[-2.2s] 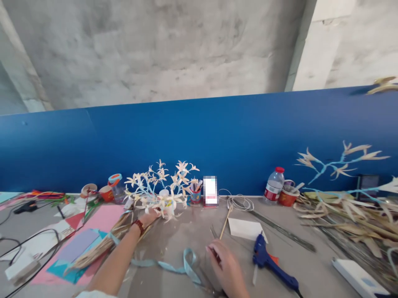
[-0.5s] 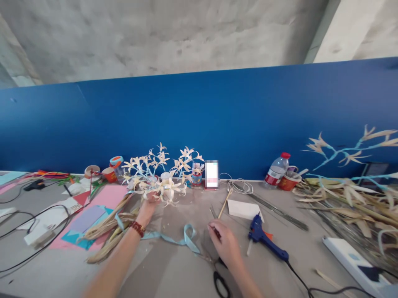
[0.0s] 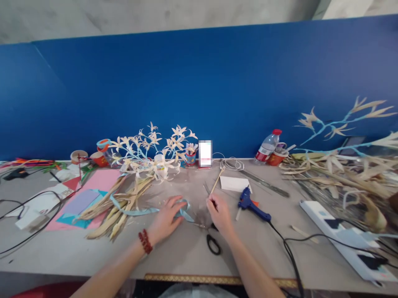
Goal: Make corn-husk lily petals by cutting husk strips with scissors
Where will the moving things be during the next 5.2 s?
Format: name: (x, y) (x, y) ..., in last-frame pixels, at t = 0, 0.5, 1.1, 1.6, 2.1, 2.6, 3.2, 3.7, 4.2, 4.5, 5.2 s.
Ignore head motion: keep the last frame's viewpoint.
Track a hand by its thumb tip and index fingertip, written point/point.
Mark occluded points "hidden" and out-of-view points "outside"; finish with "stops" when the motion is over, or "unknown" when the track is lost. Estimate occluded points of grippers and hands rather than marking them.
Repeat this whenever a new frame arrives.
light blue ribbon: (177, 212) (155, 216) (140, 211) stops
bunch of short thin wires: (207, 190) (207, 192) (213, 197) (213, 197) (213, 197) (212, 193) (197, 213) (196, 216) (196, 213) (196, 214) (194, 216)
wooden stick: (216, 181) (216, 181) (216, 181) (216, 181) (216, 178) (207, 177) stops
left hand: (182, 216)/(188, 207) (160, 201)/(164, 194) (207, 214)/(213, 211) (208, 197)/(209, 198) (210, 182)/(208, 179) (209, 193)/(211, 193) (195, 219)/(197, 223) (192, 226)/(191, 229) (185, 209)/(186, 211) (190, 214)/(192, 217) (188, 240)/(191, 246)
right hand: (208, 201)/(210, 208) (207, 198)/(207, 205) (219, 219)/(214, 219) (221, 207)/(216, 206) (226, 206)/(223, 205) (225, 213)/(213, 201) (209, 225)/(194, 225) (204, 230)/(191, 229) (211, 225)/(196, 224) (210, 226)/(194, 225) (201, 256)/(187, 245)

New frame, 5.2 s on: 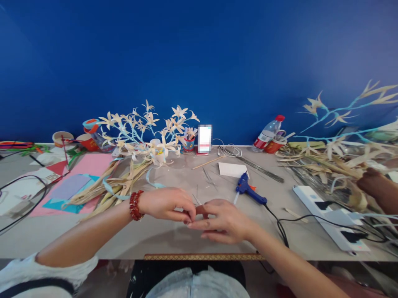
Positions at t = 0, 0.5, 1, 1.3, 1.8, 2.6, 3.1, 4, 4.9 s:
black-handled scissors: (212, 219) (212, 219) (212, 219) (212, 219) (212, 219) (212, 219) (212, 219) (215, 204) (217, 203)
bunch of short thin wires: (197, 199) (196, 198) (196, 198) (197, 199) (196, 196) (211, 181) (208, 177) stops
left hand: (192, 223)/(194, 229) (184, 223)/(182, 228) (177, 196)/(172, 204) (179, 206)/(178, 209) (162, 195)/(167, 190) (207, 188)/(214, 180) (197, 174)/(200, 175) (210, 215)/(212, 198) (164, 201)/(166, 188)
right hand: (204, 237)/(189, 228) (199, 238)/(185, 229) (200, 223)/(197, 217) (204, 207)/(208, 215) (202, 208)/(201, 206) (200, 208)/(201, 208) (202, 206)/(202, 207) (218, 196)/(214, 196) (203, 201)/(203, 187)

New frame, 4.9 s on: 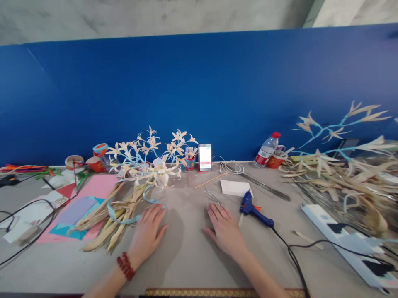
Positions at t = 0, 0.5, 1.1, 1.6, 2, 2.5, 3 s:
light blue ribbon: (134, 219) (144, 191) (136, 189) (136, 192) (147, 202) (156, 207) (148, 213)
left hand: (167, 224)/(169, 210) (141, 200)/(141, 200) (135, 195)/(136, 195) (135, 197)/(138, 196) (149, 205)/(153, 204) (153, 210)/(160, 199) (171, 277)/(178, 243)
right hand: (207, 224)/(207, 208) (169, 210)/(180, 189) (137, 246)/(139, 215) (132, 249)/(134, 220) outside/(113, 264) unknown

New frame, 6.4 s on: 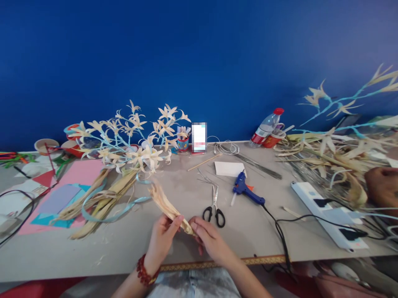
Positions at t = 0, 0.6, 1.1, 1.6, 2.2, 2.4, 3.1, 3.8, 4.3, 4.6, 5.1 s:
wide corn husk piece: (169, 209) (163, 219) (161, 224) (157, 206) (173, 208) (169, 211) (116, 189) (131, 185) stops
corn husk stub: hidden hidden hidden hidden (195, 227) (196, 227) (193, 229) (185, 219) hidden hidden hidden
tapered corn husk strip: hidden hidden (193, 192) (196, 190) hidden hidden hidden (146, 189) (146, 189) (143, 191) (164, 215)
left hand: (182, 217)/(181, 221) (185, 221)/(186, 230) (182, 216)/(185, 229) (176, 209)/(177, 219) (183, 211)/(187, 219) (182, 212)/(185, 222) (140, 190)/(139, 193) (181, 231)/(184, 214) unknown
right hand: (191, 224)/(191, 235) (194, 219)/(194, 232) (195, 214)/(191, 230) (203, 212)/(208, 230) (194, 218)/(198, 238) (197, 219)/(200, 239) (191, 218)/(191, 236) (190, 211)/(177, 225) (168, 224)/(169, 241) (173, 231)/(166, 226) (189, 217)/(187, 222)

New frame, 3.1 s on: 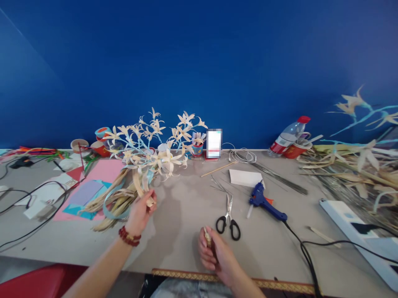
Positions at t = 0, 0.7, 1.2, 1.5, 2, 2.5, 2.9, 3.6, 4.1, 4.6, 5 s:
light blue ribbon: (115, 214) (115, 214) (115, 214) (115, 214) (115, 214) (115, 214) (115, 214) (159, 183) (155, 186) stops
wide corn husk piece: (142, 187) (145, 195) stops
corn husk stub: (207, 237) (199, 225) hidden hidden hidden hidden hidden hidden hidden hidden hidden
tapered corn husk strip: hidden (162, 191) (162, 191) (160, 192) (179, 218) (193, 227) (184, 219) (236, 208) (208, 208) (211, 209) (213, 212)
left hand: (156, 191)/(155, 194) (195, 237)/(198, 220) unknown
right hand: (205, 225)/(205, 243) (204, 217)/(190, 230) (182, 228)/(182, 246) (186, 236)/(179, 230) (203, 224)/(200, 229) (194, 219)/(196, 229) (193, 233)/(190, 231) (238, 221)/(229, 228) (208, 224)/(210, 231) (212, 218)/(214, 223) (214, 215)/(216, 223)

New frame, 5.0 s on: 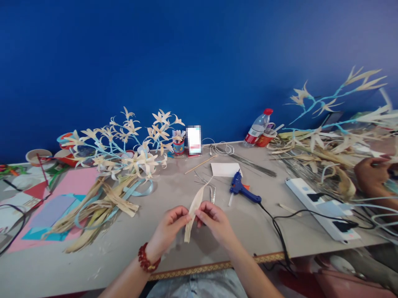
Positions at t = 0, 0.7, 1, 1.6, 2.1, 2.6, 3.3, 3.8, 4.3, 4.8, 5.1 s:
tapered corn husk strip: (195, 207) (192, 209) (192, 207) (194, 202) (192, 207) (194, 205) (195, 206) (253, 200) (218, 206) (202, 205) (207, 206)
thin corn husk sliver: hidden hidden hidden hidden hidden hidden hidden (145, 195) (128, 186) (130, 189) (130, 189)
left hand: (192, 215)/(189, 223) (190, 214)/(191, 222) (190, 214)/(190, 222) (191, 214)/(192, 221) (191, 216)/(191, 222) (192, 218)/(192, 224) (186, 216)/(186, 220) (139, 207)/(139, 207) (128, 190)/(127, 185) (197, 223)/(197, 228) (195, 220)/(195, 228)
right hand: (197, 210)/(199, 217) (195, 219)/(199, 221) (195, 224)/(199, 217) (194, 218)/(197, 216) (195, 220)/(197, 219) (195, 222)/(199, 221) (198, 222)/(201, 223) (255, 209)/(256, 211) (218, 214)/(220, 214) (198, 214)/(201, 216) (197, 218)/(198, 221)

